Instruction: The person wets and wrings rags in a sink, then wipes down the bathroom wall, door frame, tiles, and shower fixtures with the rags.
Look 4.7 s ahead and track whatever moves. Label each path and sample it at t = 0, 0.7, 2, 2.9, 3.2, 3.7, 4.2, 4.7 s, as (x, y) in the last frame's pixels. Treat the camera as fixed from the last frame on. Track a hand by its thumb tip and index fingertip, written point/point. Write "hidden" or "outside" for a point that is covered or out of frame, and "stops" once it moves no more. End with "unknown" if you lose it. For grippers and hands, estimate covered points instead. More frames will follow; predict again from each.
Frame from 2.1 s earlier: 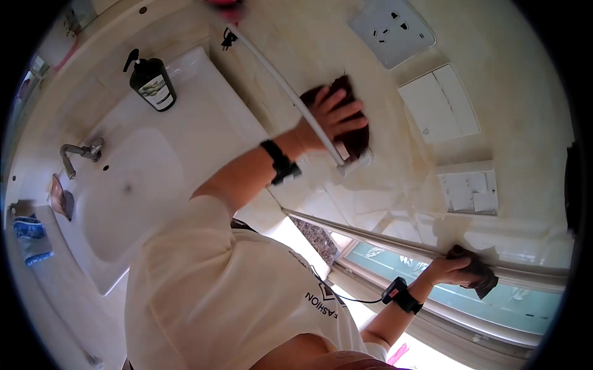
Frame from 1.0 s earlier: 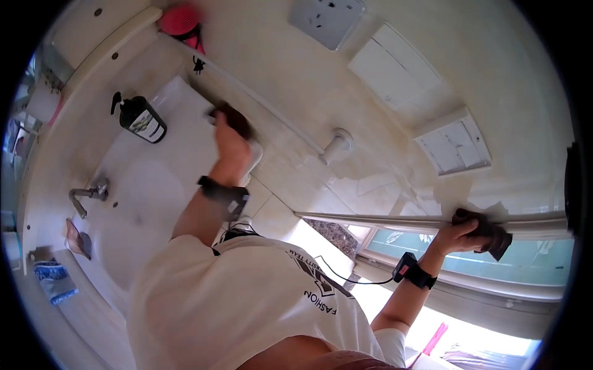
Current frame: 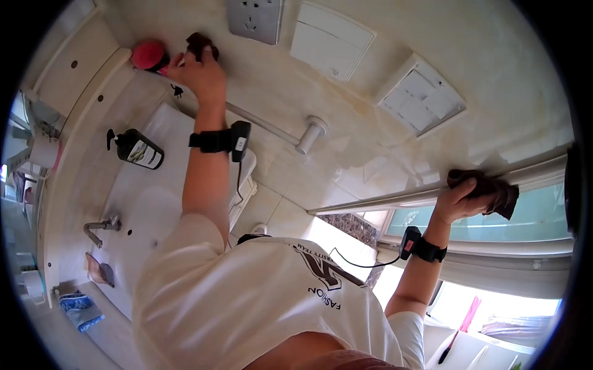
dark brown rag: (201, 46) (190, 36) outside (381, 23) (342, 111) (335, 139) (446, 163) (502, 191)
dark brown rag: (486, 191) (489, 191) (487, 193) (486, 194) (443, 199) (499, 200) (479, 194) (477, 195)
left hand: (216, 51)/(194, 46) (223, 58)/(208, 40) (276, 10)/outside (358, 56)/(372, 36) (329, 127)/(344, 119) (332, 145)/(330, 121) (447, 191)/(450, 171) (490, 203)/(506, 188)
right hand: (472, 176)/(501, 185) (472, 178)/(498, 186) (474, 178)/(498, 185) (470, 177)/(497, 194) (429, 185)/(456, 198) (492, 184)/(518, 196) (465, 201)/(475, 184) (465, 208)/(473, 199)

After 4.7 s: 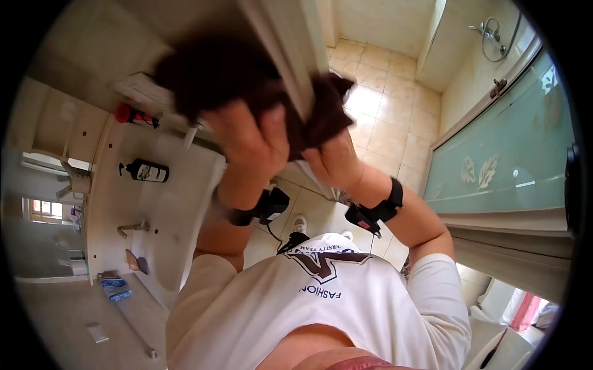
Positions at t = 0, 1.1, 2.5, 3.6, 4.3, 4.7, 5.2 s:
dark brown rag: (227, 83) (223, 67) hidden (276, 154) (290, 171) stops
dark brown rag: (326, 111) (302, 74) (382, 211) (352, 94) (317, 135) (326, 150) (334, 164)
left hand: (281, 111)/(217, 75) (276, 102)/(251, 70) (351, 190)/(356, 187) (279, 178)/(271, 166) (309, 177)/(308, 156) unknown
right hand: (299, 142)/(295, 122) (269, 140)/(260, 75) (390, 209)/(383, 196) (354, 137)/(360, 38) (295, 155)/(294, 129) unknown

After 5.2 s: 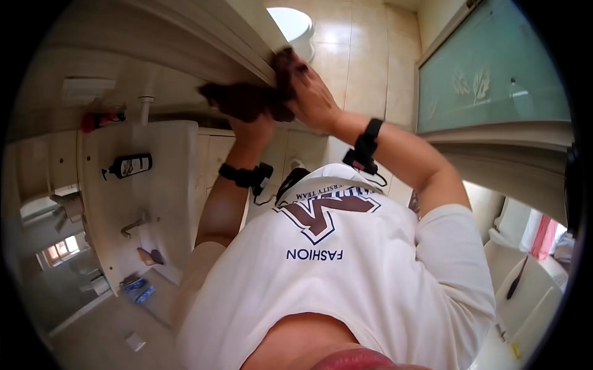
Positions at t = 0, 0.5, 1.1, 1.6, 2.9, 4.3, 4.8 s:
dark brown rag: (243, 100) (208, 123) (229, 126) (230, 130) (230, 127) (206, 154) (213, 137)
dark brown rag: (285, 74) (305, 102) (305, 95) (288, 85) (315, 89) (318, 108) (313, 111)
left hand: (274, 96)/(262, 82) (235, 97)/(250, 87) (244, 95)/(253, 87) (245, 97)/(255, 89) (250, 100)/(258, 97) (216, 116)/(217, 109) (234, 102)/(243, 98)
right hand: (279, 96)/(276, 63) (299, 116)/(301, 92) (297, 101)/(303, 79) (285, 99)/(290, 64) (304, 94)/(310, 84) (310, 94)/(311, 91) (305, 89)/(306, 95)

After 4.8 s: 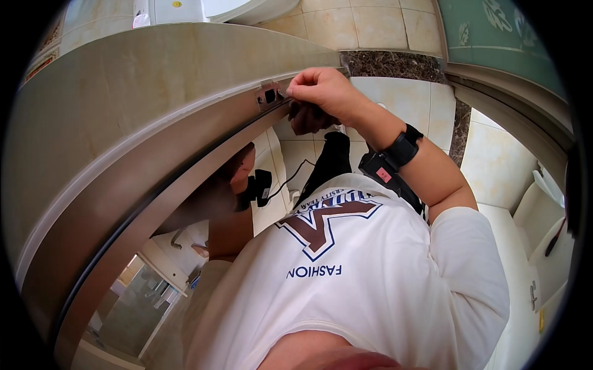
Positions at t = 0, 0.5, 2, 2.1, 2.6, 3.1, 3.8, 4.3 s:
dark brown rag: (202, 196) (203, 196) (202, 196) (203, 193) (205, 180) (272, 234) (256, 262) (282, 212)
dark brown rag: (310, 117) (303, 119) (371, 98) (369, 107) (360, 154) (300, 225) (276, 257) (323, 210)
left hand: (208, 133)/(213, 132) (194, 137)/(203, 140) (203, 147)/(210, 135) (206, 146)/(213, 133) (229, 175)/(226, 170) (263, 222)/(259, 226) (253, 255)/(251, 254) (292, 205)/(284, 205)
right hand: (288, 90)/(294, 95) (281, 95)/(288, 97) (363, 70)/(359, 73) (363, 78)/(359, 79) (349, 125)/(347, 124) (281, 212)/(282, 208) (257, 251)/(260, 246) (295, 204)/(296, 199)

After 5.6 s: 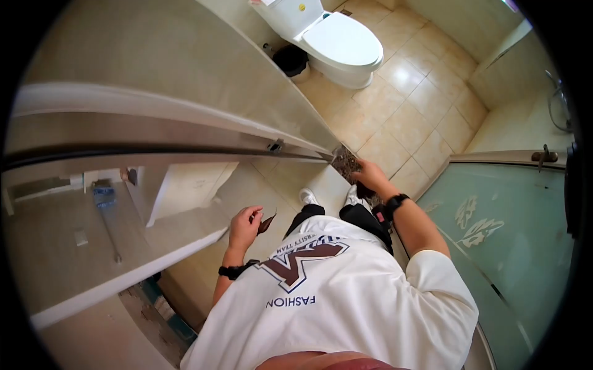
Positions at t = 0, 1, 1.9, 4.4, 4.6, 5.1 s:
dark brown rag: (265, 223) (153, 160) hidden (152, 170) stops
dark brown rag: (364, 189) (290, 39) (136, 227) (234, 49) (240, 55) (255, 69)
left hand: (261, 215)/(260, 209) (198, 151)/(170, 149) (245, 156)/(228, 142) (159, 159)/(128, 163) unknown
right hand: (356, 173)/(360, 160) (349, 59)/outside unknown

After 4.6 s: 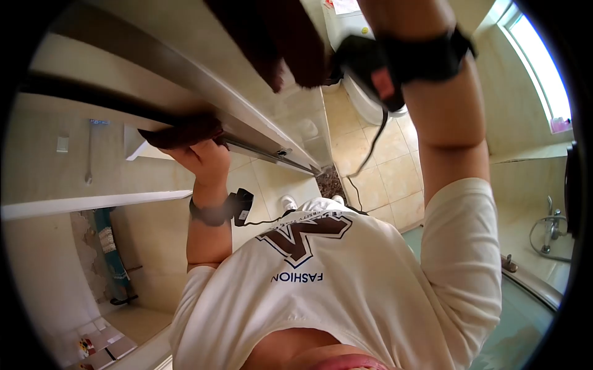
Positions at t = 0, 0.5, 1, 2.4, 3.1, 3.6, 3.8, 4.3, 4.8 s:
dark brown rag: (182, 133) (180, 133) (195, 169) hidden (124, 163) (192, 172) (177, 191) (296, 198) (293, 222)
dark brown rag: (306, 75) (310, 91) (206, 101) (188, 87) (94, 204) (332, 135) (355, 144) (310, 162) (313, 182)

